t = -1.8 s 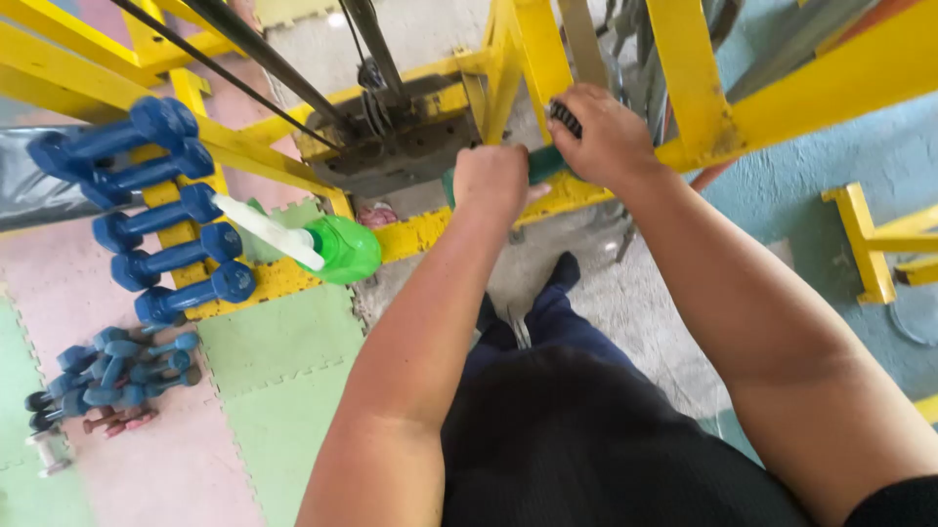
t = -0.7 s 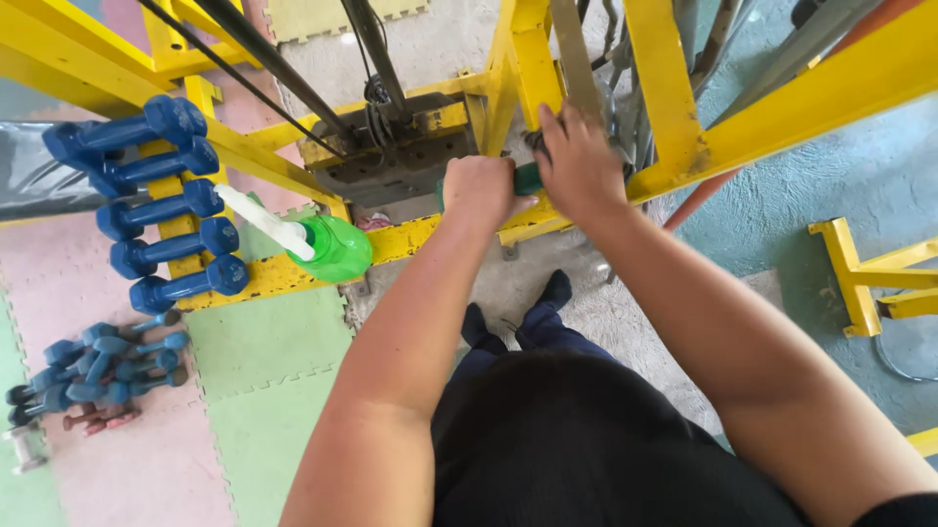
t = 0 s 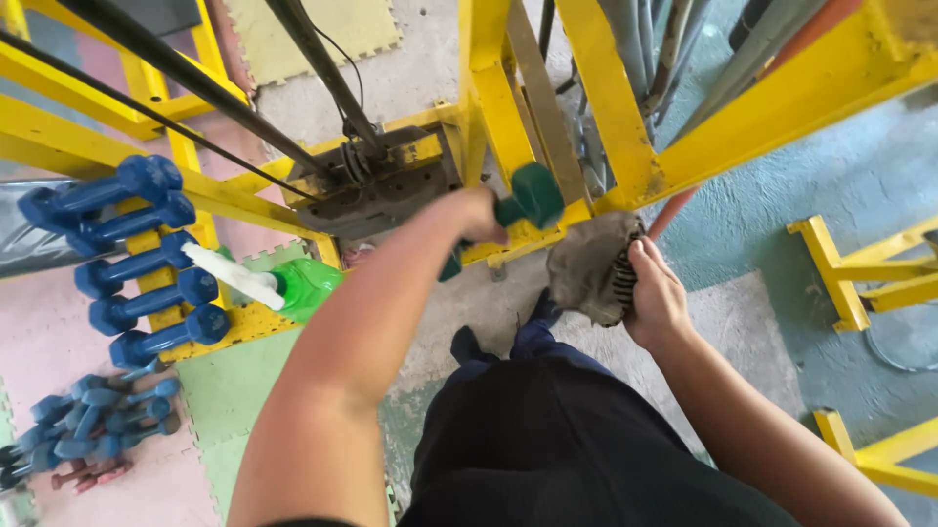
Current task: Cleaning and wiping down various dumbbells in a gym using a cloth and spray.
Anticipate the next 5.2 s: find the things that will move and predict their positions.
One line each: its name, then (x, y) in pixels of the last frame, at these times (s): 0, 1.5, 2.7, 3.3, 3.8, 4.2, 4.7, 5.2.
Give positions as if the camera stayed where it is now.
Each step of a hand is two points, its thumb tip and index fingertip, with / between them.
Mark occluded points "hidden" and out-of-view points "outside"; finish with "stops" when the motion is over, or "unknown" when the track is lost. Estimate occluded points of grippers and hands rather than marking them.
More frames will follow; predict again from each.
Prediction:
dark green hex dumbbell: (498, 215) (485, 228) (490, 233) (490, 230) (489, 234) (488, 232) (480, 236) (481, 235)
gray and black striped cloth: (595, 268) (508, 190) (450, 218) (424, 182) (410, 189) (474, 267) (474, 239) (458, 249)
left hand: (503, 245)/(488, 222) (494, 222)/(496, 218) (466, 282)/(396, 208) (466, 284)/(412, 217) (462, 287)/(412, 223) (461, 283)/(412, 219) (453, 281)/(412, 214) (455, 292)/(407, 235)
right hand: (635, 243)/(618, 225) (516, 206)/(511, 189) (449, 240)/(446, 214) (432, 190)/(430, 194) (417, 197)/(421, 173) (497, 286)/(473, 249) (462, 266)/(453, 234) (471, 270)/(453, 235)

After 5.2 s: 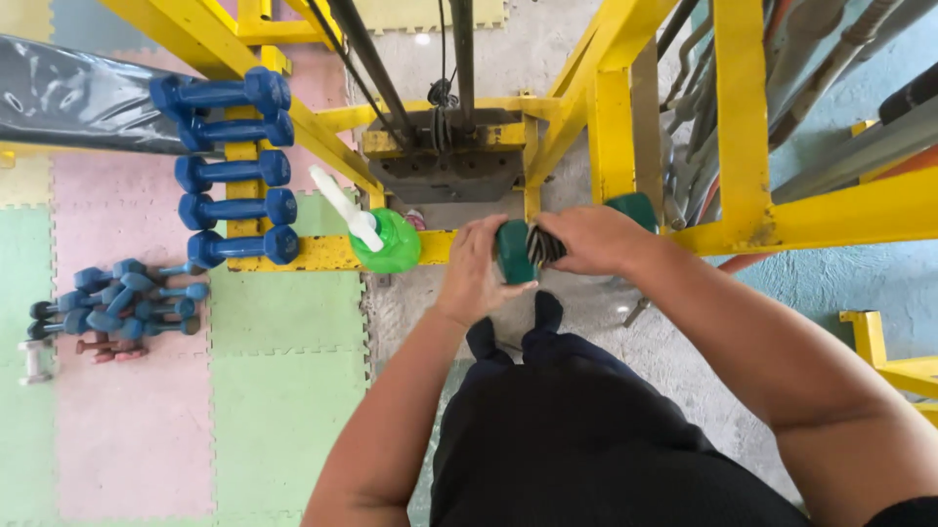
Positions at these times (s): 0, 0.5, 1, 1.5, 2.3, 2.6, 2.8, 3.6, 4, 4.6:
dark green hex dumbbell: (575, 237) (573, 222) (565, 215) (572, 218) (573, 224) (564, 232) (569, 242) (584, 237) (575, 231) (578, 228)
gray and black striped cloth: (545, 244) (548, 244) (480, 234) (484, 192) (520, 214) (577, 194) (588, 204) (670, 142) (615, 162) (627, 232)
left hand: (531, 286)/(505, 218) (537, 278)/(488, 203) (527, 261)/(517, 225) (536, 274)/(492, 213) (537, 282)/(500, 212) (536, 283)/(505, 217) (538, 295)/(507, 224) (549, 283)/(510, 220) (547, 273)/(512, 220) (546, 270)/(508, 216)
right hand: (552, 268)/(543, 230) (564, 256)/(539, 214) (479, 256)/(475, 194) (483, 203)/(499, 201) (525, 213)/(541, 211) (593, 215)/(600, 209) (592, 217)/(599, 207) (672, 139)/(692, 130) (606, 164)/(627, 166) (637, 263)/(639, 222)

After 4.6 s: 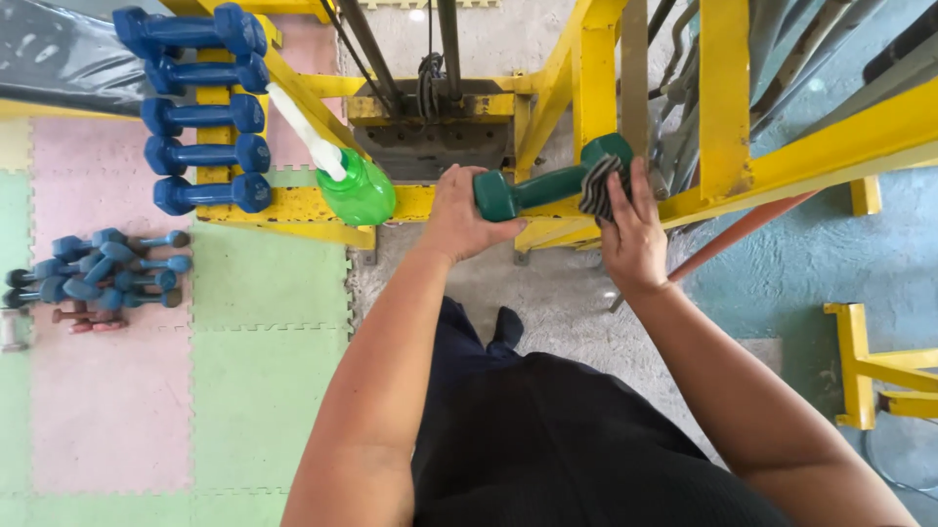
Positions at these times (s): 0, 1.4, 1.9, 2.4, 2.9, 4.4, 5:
dark green hex dumbbell: (553, 184) (552, 179) (550, 167) (551, 170) (538, 167) (556, 181) (555, 174)
gray and black striped cloth: (601, 187) (536, 174) (461, 181) (472, 147) (550, 143) (579, 132) (605, 173)
left hand: (519, 227)/(482, 171) (517, 236)/(475, 154) (517, 223)/(497, 168) (511, 226)/(473, 159) (515, 218)/(488, 159) (558, 208)/(542, 180) (557, 211)/(535, 184)
right hand: (610, 220)/(613, 176) (520, 151)/(539, 154) (451, 173)/(454, 146) (464, 146)/(471, 143) (566, 158)/(560, 137) (582, 120)/(582, 115) (605, 214)/(593, 178)

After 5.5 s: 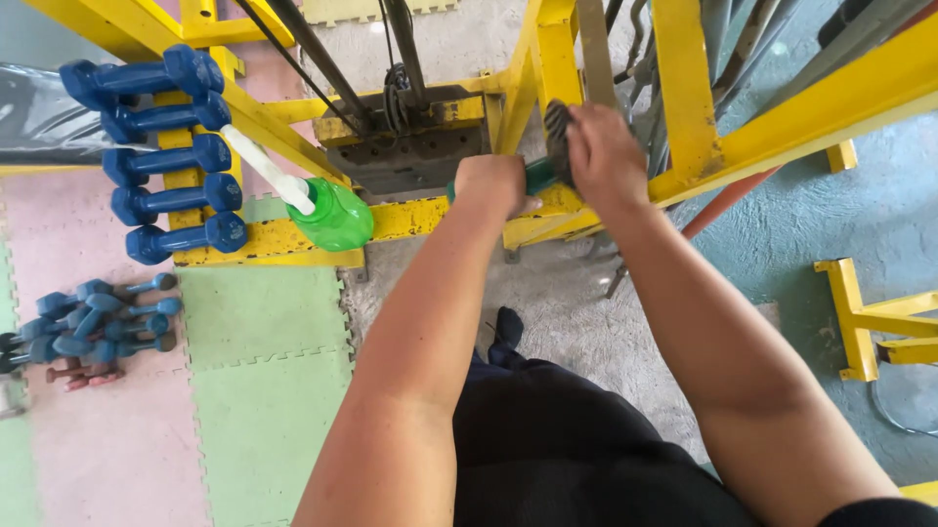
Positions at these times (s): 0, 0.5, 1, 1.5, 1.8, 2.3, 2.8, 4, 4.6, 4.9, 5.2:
dark green hex dumbbell: (529, 176) (531, 191) (532, 204) (496, 180) (510, 172) (500, 190) (517, 175) (482, 166) (476, 162) (473, 177) (474, 162)
gray and black striped cloth: (560, 136) (543, 151) (604, 174) (515, 132) (539, 107) (463, 197) (495, 80) (505, 223) (521, 229) (513, 224) (508, 219)
left hand: (536, 213)/(513, 189) (531, 216)/(518, 194) (523, 234)/(516, 202) (510, 202)/(503, 186) (542, 232)/(474, 125) (524, 199)/(523, 140) (549, 223)/(481, 130) (517, 211)/(452, 129) (510, 179)/(488, 151) (508, 197)/(489, 154) (514, 182)/(486, 146)
right hand: (574, 132)/(576, 111) (537, 151)/(550, 141) (610, 145)/(595, 148) (503, 124)/(511, 100) (524, 105)/(534, 83) (468, 195)/(458, 161) (492, 66)/(510, 60) (513, 213)/(516, 191) (531, 221)/(531, 198) (487, 159)/(489, 151) (516, 197)/(513, 178)

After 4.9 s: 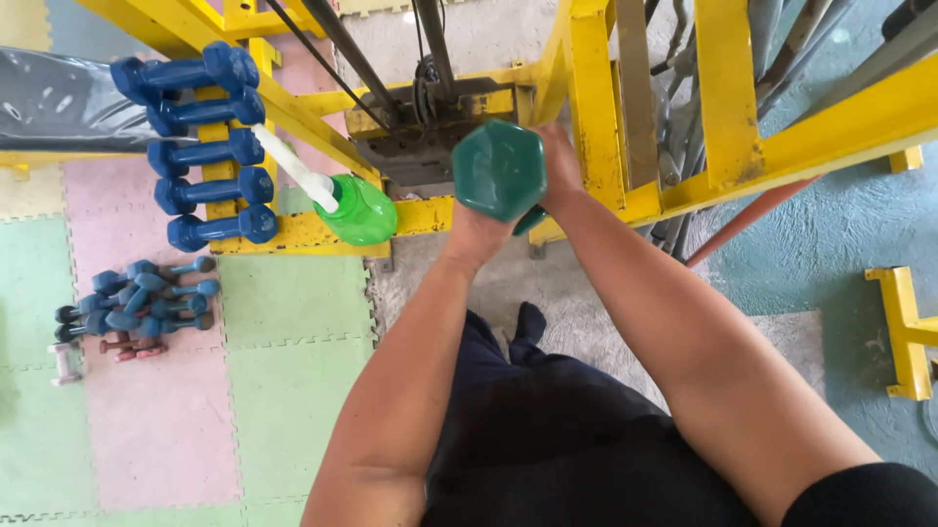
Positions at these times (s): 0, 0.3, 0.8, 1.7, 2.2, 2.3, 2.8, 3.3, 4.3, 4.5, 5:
dark green hex dumbbell: (501, 174) (503, 159) (502, 166) (478, 177) (492, 163) (489, 168) (493, 160) (479, 173) (464, 170) (467, 169) (493, 198)
gray and black striped cloth: (541, 223) (535, 218) (533, 205) (530, 184) (533, 239) (532, 228) (530, 213) (555, 244) hidden hidden (598, 270)
left hand: (537, 195)/(519, 152) (543, 180)/(516, 143) (545, 190)/(524, 151) (516, 194)/(506, 164) (530, 181)/(513, 156) (528, 186)/(516, 160) (535, 182)/(510, 149) (507, 187)/(489, 167) (502, 180)/(489, 160) (506, 181)/(495, 167) (502, 169)/(471, 152)
right hand: (517, 154)/(519, 146) (545, 196)/(543, 176) (523, 152)/(527, 148) (519, 177)/(521, 162) (532, 223)/(536, 205) (532, 204)/(537, 194) (529, 193)/(534, 177) (556, 230)/(566, 213) (484, 164)/(486, 162) (484, 171)/(490, 168) (599, 246)/(589, 226)

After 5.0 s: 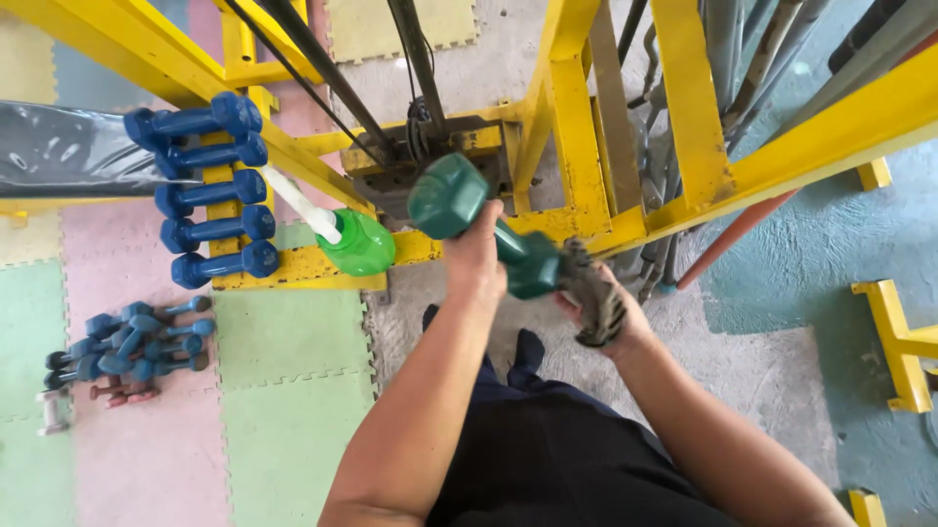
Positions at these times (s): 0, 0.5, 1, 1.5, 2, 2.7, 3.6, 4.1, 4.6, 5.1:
dark green hex dumbbell: (488, 231) (548, 250) (519, 236) (518, 231) (542, 214) (500, 213) (501, 203) (510, 213) (516, 206) (516, 205)
gray and black striped cloth: (592, 296) (617, 263) (538, 198) (497, 223) (526, 136) (515, 141) (524, 255) (541, 198) (539, 230) (549, 213)
left hand: (495, 204)/(466, 189) (529, 225)/(562, 222) (506, 258)/(491, 199) (554, 257)/(538, 196) (569, 258)/(511, 172) (526, 244)/(476, 165) (533, 247)/(471, 139) (539, 214)/(493, 151) (535, 228)/(517, 140) (547, 204)/(482, 156)
right hand: (591, 273)/(580, 255) (629, 227)/(621, 207) (539, 189)/(540, 169) (532, 206)/(532, 175) (527, 131)/(531, 118) (527, 126)/(503, 133) (535, 188)/(521, 173) (547, 184)/(539, 186) (541, 203)/(536, 187) (544, 194)/(545, 180)

